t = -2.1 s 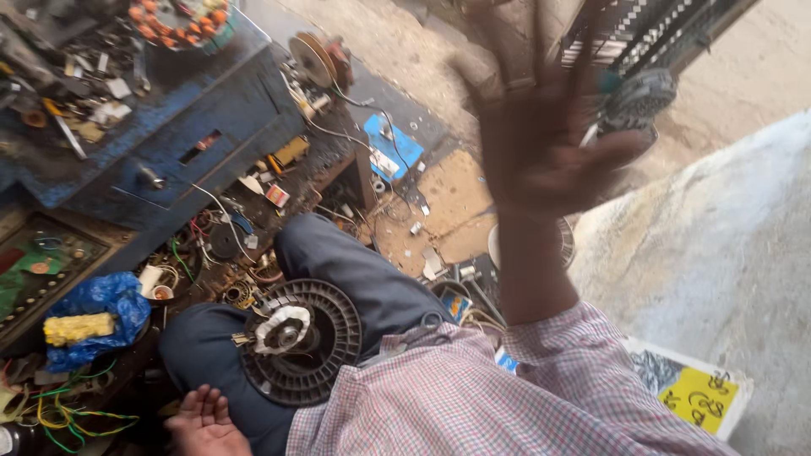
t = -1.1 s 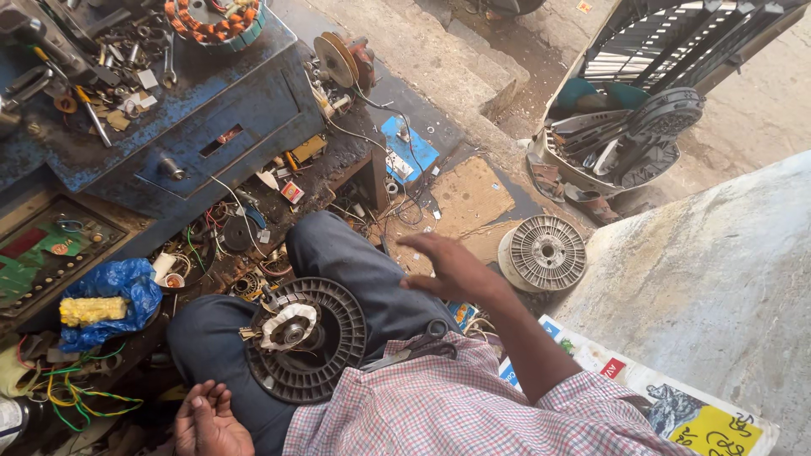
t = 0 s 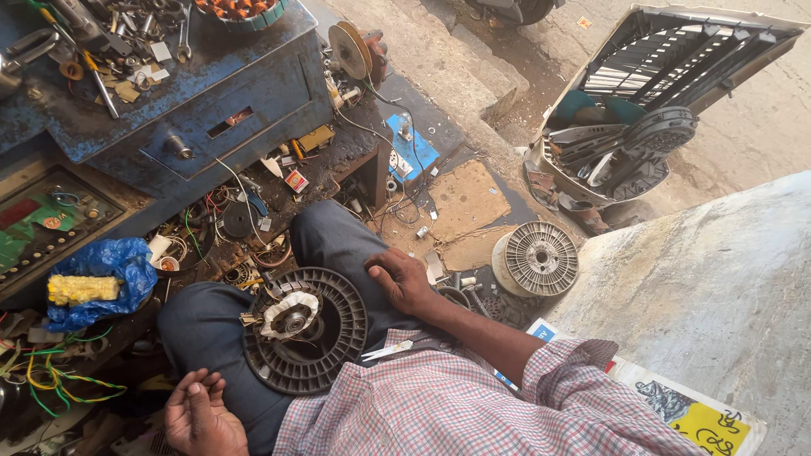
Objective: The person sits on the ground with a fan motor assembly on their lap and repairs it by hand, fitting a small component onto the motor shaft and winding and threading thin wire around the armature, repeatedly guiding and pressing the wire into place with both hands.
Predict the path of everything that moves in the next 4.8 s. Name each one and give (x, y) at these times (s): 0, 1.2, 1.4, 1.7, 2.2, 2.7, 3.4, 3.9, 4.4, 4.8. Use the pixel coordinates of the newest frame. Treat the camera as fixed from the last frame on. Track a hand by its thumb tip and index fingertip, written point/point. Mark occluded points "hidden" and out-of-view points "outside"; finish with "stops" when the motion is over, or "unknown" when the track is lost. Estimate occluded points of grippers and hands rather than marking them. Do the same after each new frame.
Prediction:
fan motor stator with shaft and white insulation: (290, 315) (290, 315) (290, 315) (290, 315) (291, 313) (288, 316) (280, 318) stops
left hand: (187, 368)/(191, 361) (191, 364)/(191, 356) (191, 364)/(188, 353) (197, 378)/(194, 374) (252, 312)/(248, 302) (288, 293)/(286, 307) (297, 313)/(286, 320) (232, 319)/(225, 309) (278, 332)/(256, 336) (274, 330)/(265, 328)
right hand: (366, 266)/(364, 261) (335, 253)/(328, 227) (356, 189)/(342, 190) (353, 209)/(343, 190) (303, 314)/(286, 273) (304, 314)/(290, 268) (306, 316)/(291, 274) (304, 325)/(287, 299) (302, 316)/(297, 295) (301, 313)/(284, 297)

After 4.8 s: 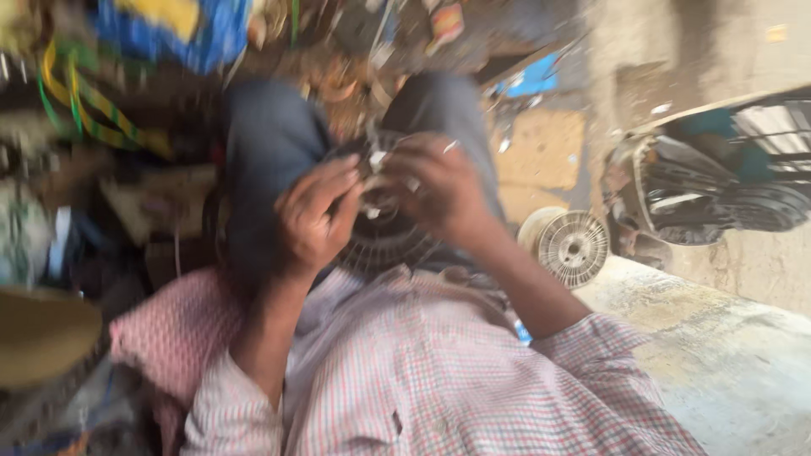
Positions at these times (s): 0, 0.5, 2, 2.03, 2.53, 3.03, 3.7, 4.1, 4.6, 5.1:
fan motor stator with shaft and white insulation: (376, 184) (382, 189) (391, 183) (392, 183) (398, 188) (402, 226) (386, 223) (323, 221) (270, 243) (299, 257)
left hand: (355, 183)/(350, 176) (369, 176)/(376, 150) (379, 189)/(380, 167) (380, 190)/(381, 168) (384, 196)/(379, 165) (355, 224)/(349, 204) (345, 219)/(338, 205) (253, 201)/(242, 176) (178, 188)/(177, 168) (194, 186)/(205, 161)
right hand: (392, 182)/(389, 157) (394, 179)/(398, 146) (408, 196)/(410, 158) (410, 196)/(411, 159) (413, 207)/(419, 159) (441, 226)/(441, 207) (428, 218)/(430, 198) (545, 137)/(546, 133) (460, 189)/(467, 183) (451, 124)/(459, 118)

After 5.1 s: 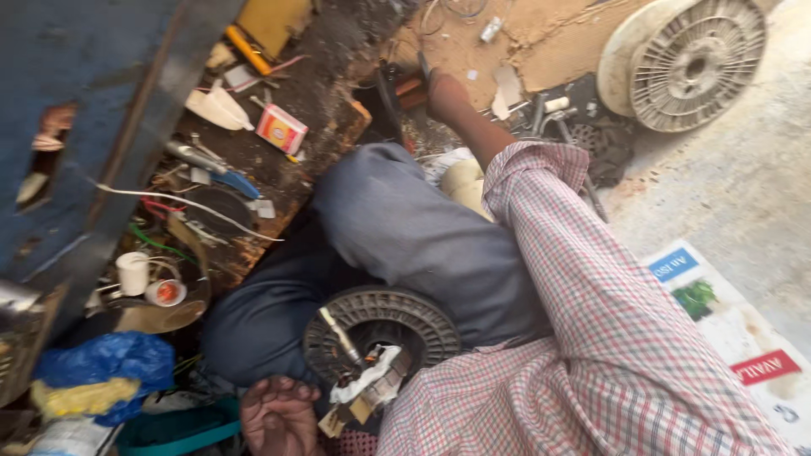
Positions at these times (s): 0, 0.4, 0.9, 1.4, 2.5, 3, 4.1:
fan motor stator with shaft and white insulation: (367, 386) (372, 379) (367, 356) (371, 377) stops
small black spool of copper wire: (408, 94) (401, 92) (494, 83) (738, 294) (564, 85) (496, 72) (511, 160)
pale paper scrap: (507, 89) (507, 89) hidden hidden hidden hidden (578, 114)
left hand: (262, 406)/(255, 368) (264, 390)/(257, 356) (271, 390)/(262, 351) outside (276, 424)/(265, 415) (458, 431)/(459, 420) outside
right hand: (418, 86)/(424, 63) (402, 76)/(405, 66) (457, 81)/(468, 53) outside (534, 99)/(544, 43) (477, 112)/(460, 81) (608, 209)/(625, 180)

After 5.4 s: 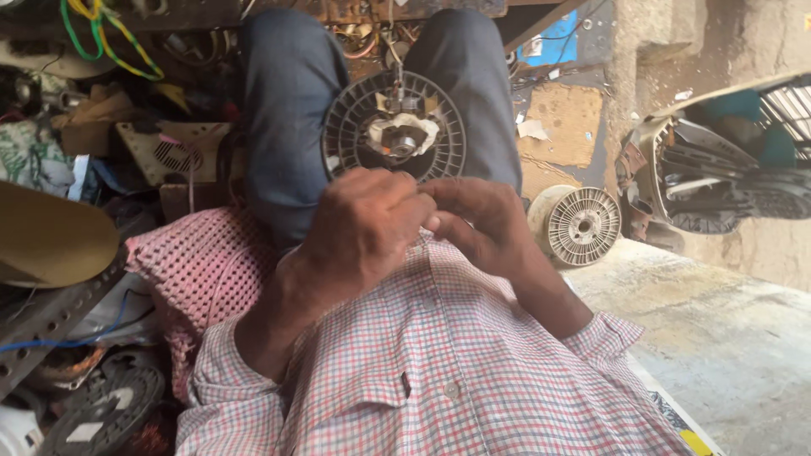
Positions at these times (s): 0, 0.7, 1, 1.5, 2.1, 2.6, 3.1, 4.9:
thin copper wire strand: hidden (416, 185) (457, 193) (444, 187) hidden hidden hidden hidden
left hand: (423, 214)/(415, 219) (404, 180)/(397, 173) (449, 195)/(451, 190) (437, 190)/(432, 183) (432, 191)/(428, 183) (429, 190)/(431, 181) (426, 189)/(437, 173) (473, 199)/(484, 164)
right hand: (429, 228)/(425, 196) (454, 201)/(442, 193) (505, 192)/(492, 167) (451, 217)/(468, 164) (447, 231)/(470, 156) (456, 228)/(470, 155) (461, 221)/(482, 133) unknown

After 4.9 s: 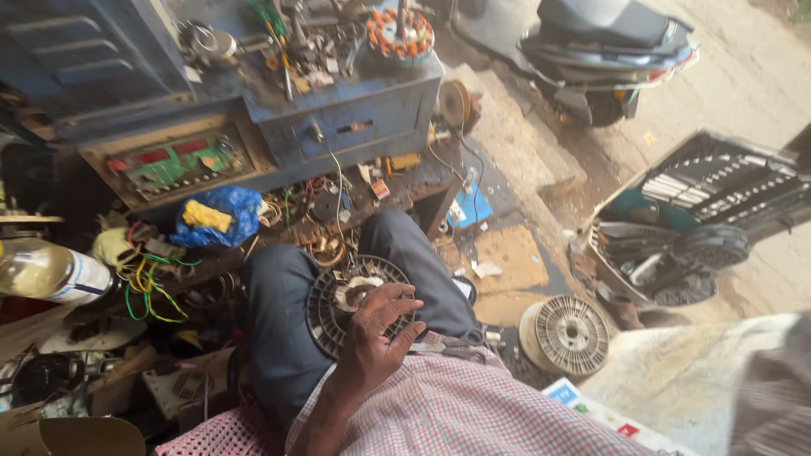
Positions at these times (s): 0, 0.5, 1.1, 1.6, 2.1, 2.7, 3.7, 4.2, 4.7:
thin copper wire strand: hidden hidden hidden (374, 299) (375, 288) (368, 282) (358, 283) (353, 283) (361, 275)
left hand: (423, 328)/(417, 298) (527, 369)/(543, 337) (279, 397)/(244, 347) (371, 314)/(356, 299) (371, 308)/(362, 300) (371, 327)/(367, 323) (343, 280)/(335, 282) (338, 281)/(327, 279) (341, 275)/(333, 273)

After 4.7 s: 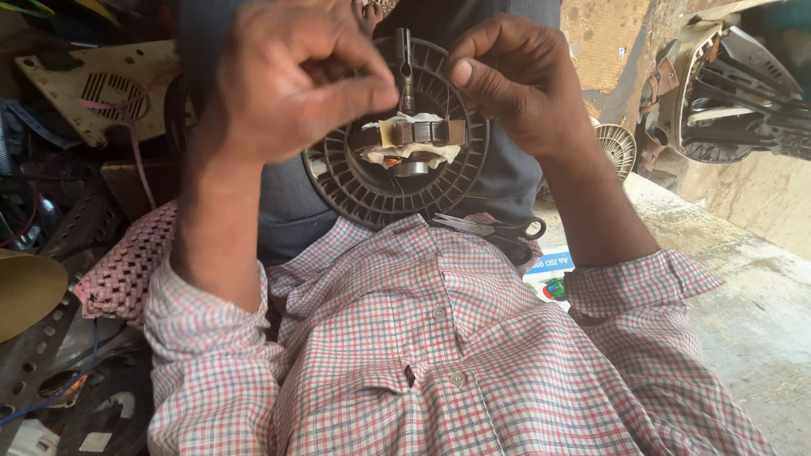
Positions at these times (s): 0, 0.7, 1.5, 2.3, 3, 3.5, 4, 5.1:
fan motor stator with shaft and white insulation: (412, 138) (412, 138) (414, 137) (409, 140) (408, 140) (409, 139) (409, 140) (437, 143)
thin copper wire strand: (424, 101) (445, 105) hidden (405, 101) (385, 117) (383, 115) (384, 88) hidden
left hand: (392, 101)/(377, 90) (382, 230)/(370, 225) (388, 230)/(379, 236) (399, 75)/(381, 67) (372, 95)/(354, 87) (374, 98)/(357, 94) (364, 51)/(349, 53) (440, 108)/(411, 107)
right hand: (456, 73)/(459, 74) (456, 78)/(459, 74) (475, 136)/(457, 114) (415, 169)/(457, 123) (422, 166)/(453, 124) (409, 188)/(453, 128) (406, 185)/(455, 127) (504, 108)/(429, 92)

